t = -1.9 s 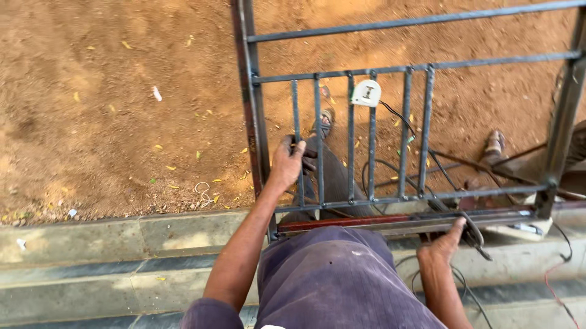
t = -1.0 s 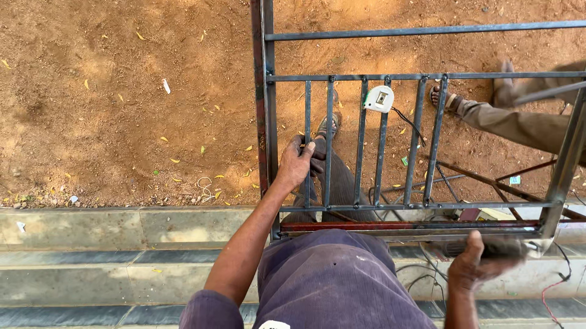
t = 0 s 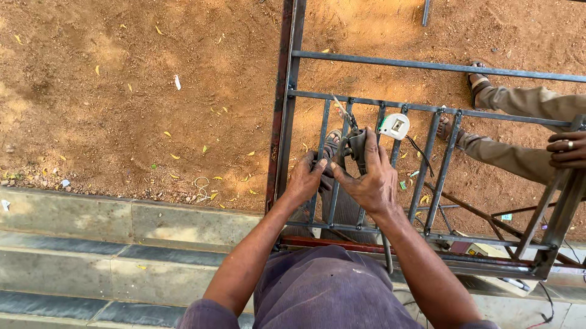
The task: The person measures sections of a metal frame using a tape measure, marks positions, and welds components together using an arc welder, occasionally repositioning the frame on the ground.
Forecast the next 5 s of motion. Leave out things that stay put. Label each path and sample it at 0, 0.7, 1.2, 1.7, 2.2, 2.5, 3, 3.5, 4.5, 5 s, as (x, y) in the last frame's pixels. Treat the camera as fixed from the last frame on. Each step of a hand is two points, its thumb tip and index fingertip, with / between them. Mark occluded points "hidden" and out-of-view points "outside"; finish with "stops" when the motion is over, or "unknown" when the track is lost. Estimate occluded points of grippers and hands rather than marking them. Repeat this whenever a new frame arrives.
welding electrode holder: (359, 151) (356, 152) (355, 152) (347, 151) (364, 147) (369, 146) (354, 153) (391, 198) (472, 234) (476, 241)
short used welding rod: (341, 106) (337, 108) (338, 108) (335, 109) (347, 104) (352, 104) (349, 107) (388, 148) (446, 158) (462, 166)
right hand: (334, 168)/(374, 128) (333, 170)/(369, 129) (332, 170)/(369, 130) (329, 169)/(361, 129) (342, 160)/(375, 126) (348, 157)/(373, 127) (341, 169)/(370, 135) (358, 202)/(406, 185) (487, 243)/(446, 184) (481, 245)/(454, 209)

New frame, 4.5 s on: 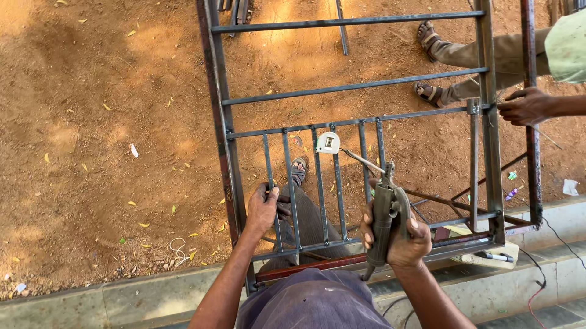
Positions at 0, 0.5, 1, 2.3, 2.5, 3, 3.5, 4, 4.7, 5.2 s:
short square steel bar: (273, 193) (272, 194) (297, 210) (325, 216) stops
welding electrode holder: (385, 218) (394, 220) (434, 245) (473, 315) (476, 308) (490, 298) (492, 299) (478, 302) (506, 324) (508, 324)
short used welding rod: (363, 161) (380, 164) (443, 191) (461, 280) (461, 276) (481, 272) (483, 282) hidden hidden hidden
long welding rod: hidden hidden hidden hidden hidden outside outside outside (573, 264) (549, 316)
left hand: (276, 188)/(277, 189) (277, 186)/(274, 186) (305, 213)/(299, 204) (325, 231)/(321, 218) (319, 218)/(317, 208) (451, 228)/(453, 219) (530, 239)/(537, 229) (536, 230)/(548, 214) (547, 227)/(539, 217) (502, 293)/(494, 284)
right hand: (412, 223)/(373, 182) (413, 226)/(389, 201) (440, 244)/(438, 227) (460, 325)/(483, 309) (470, 320)/(474, 305) (488, 305)/(487, 301) (491, 306)/(487, 302) (475, 311)/(471, 304) (500, 319)/(497, 319) (509, 314)/(503, 314)

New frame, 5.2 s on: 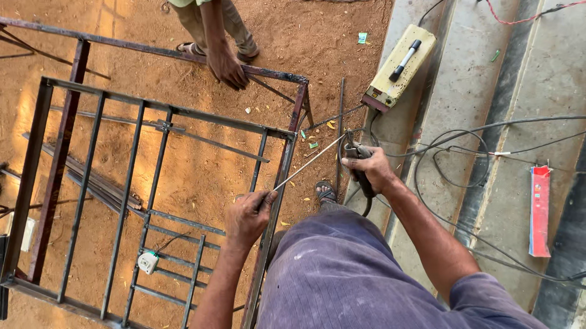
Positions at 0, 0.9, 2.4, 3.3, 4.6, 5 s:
welding electrode holder: (358, 164) (350, 165) (378, 153) (382, 147) (299, 180) (292, 193)
long welding rod: (308, 164) (295, 173) (349, 117) (359, 122) hidden hidden
left hand: (274, 195)/(269, 195) (260, 196)/(253, 195) (232, 248)/(225, 243) (219, 271)/(213, 266) (178, 282)/(170, 282) (203, 274)/(194, 273)
right hand: (344, 162)/(350, 161) (339, 178)/(347, 173) (368, 132)/(374, 138) (364, 141)/(381, 141) (275, 170)/(323, 163) (268, 187)/(290, 175)

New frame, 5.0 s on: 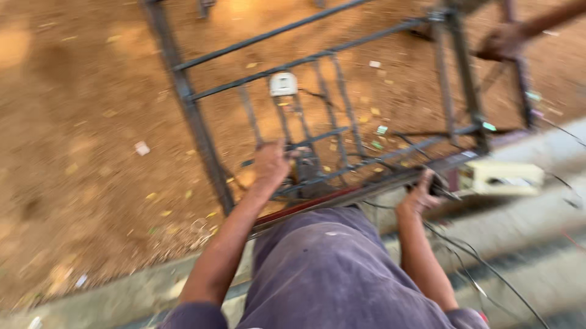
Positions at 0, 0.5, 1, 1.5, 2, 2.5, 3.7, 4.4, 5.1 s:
short square steel bar: (295, 146) (264, 151) (244, 143) (246, 142) (242, 139) (243, 139) (237, 136) stops
white and green tape measure: (283, 84) (283, 84) (286, 81) (290, 86) (270, 124) hidden (331, 130) (297, 92) (328, 77)
left hand: (294, 151)/(286, 141) (263, 158)/(259, 160) (246, 147)/(253, 147) (249, 143)/(258, 150) (247, 140)/(256, 152) (248, 142)/(257, 149) (230, 104)/(228, 95) (232, 100)/(225, 91) (231, 99)/(228, 90)
right hand: (432, 165)/(441, 174) (404, 174)/(435, 173) (284, 99)/(286, 63) (281, 99)/(285, 68) (256, 126)/(251, 112) (312, 169)/(309, 198) (335, 144)/(322, 142) (278, 102)/(281, 93) (309, 86)/(310, 80)

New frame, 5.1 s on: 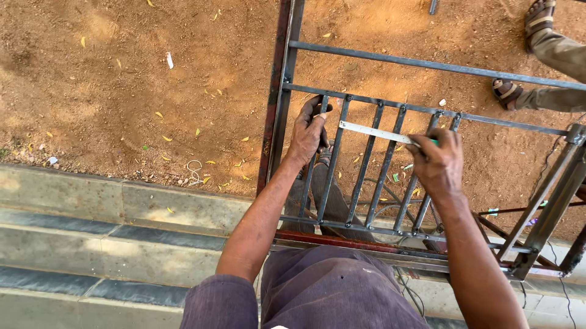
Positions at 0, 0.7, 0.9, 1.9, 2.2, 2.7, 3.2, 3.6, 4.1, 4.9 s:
white and green tape measure: (428, 144) (416, 127) (415, 126) (330, 177) (332, 180) (366, 180) (423, 314) (433, 326) outside (449, 131)
left hand: (324, 114)/(322, 99) (322, 116)/(325, 104) (323, 115)/(327, 106) (323, 157)/(320, 157) (311, 156)/(313, 163) stops
right hand: (407, 146)/(411, 139) (396, 130)/(401, 124) (395, 129)/(401, 123) (323, 181)/(321, 173) (319, 182)/(319, 171) (352, 172)/(355, 169) outside/(407, 299) outside outside (434, 137)/(432, 133)

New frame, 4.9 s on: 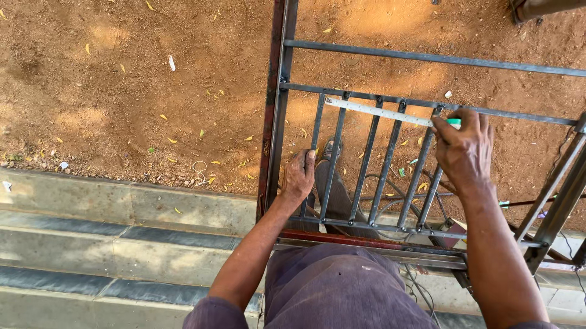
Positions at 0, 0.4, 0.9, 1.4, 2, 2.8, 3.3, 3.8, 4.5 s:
white and green tape measure: (451, 124) (447, 122) (446, 120) (446, 119) (446, 117) (447, 119) (446, 120) (398, 127) hidden
right hand: (437, 130)/(434, 126) (432, 128)/(430, 124) (431, 126)/(429, 123) (432, 127)/(429, 122) (434, 124)/(430, 121) (434, 126)/(430, 123) (435, 126)/(430, 124) (396, 131)/(393, 119) (346, 95)/(346, 76)

